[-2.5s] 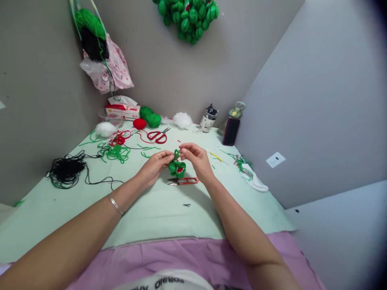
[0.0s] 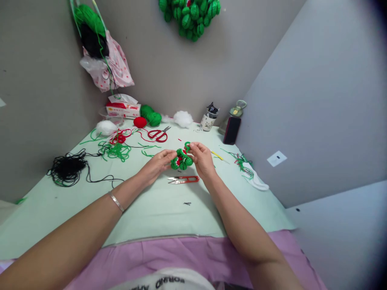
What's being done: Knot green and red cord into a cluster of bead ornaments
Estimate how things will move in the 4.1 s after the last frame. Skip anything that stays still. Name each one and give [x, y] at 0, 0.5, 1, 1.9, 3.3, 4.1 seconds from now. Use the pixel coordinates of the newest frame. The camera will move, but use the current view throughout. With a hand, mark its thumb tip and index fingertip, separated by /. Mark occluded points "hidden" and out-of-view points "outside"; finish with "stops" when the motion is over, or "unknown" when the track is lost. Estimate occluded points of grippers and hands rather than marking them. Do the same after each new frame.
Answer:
green and red yarn bead cluster: [182, 160] [183, 161] [176, 167] [175, 169] [178, 168] [175, 167]
left hand: [178, 152]/[180, 154] [181, 159]/[183, 155] [178, 155]/[179, 151] [179, 154]/[178, 159] [183, 161]/[184, 163] [175, 147]/[181, 160]
right hand: [190, 144]/[190, 147] [185, 146]/[185, 150] [176, 153]/[174, 147] [177, 152]/[177, 154] [184, 147]/[185, 152] [180, 149]/[178, 152]

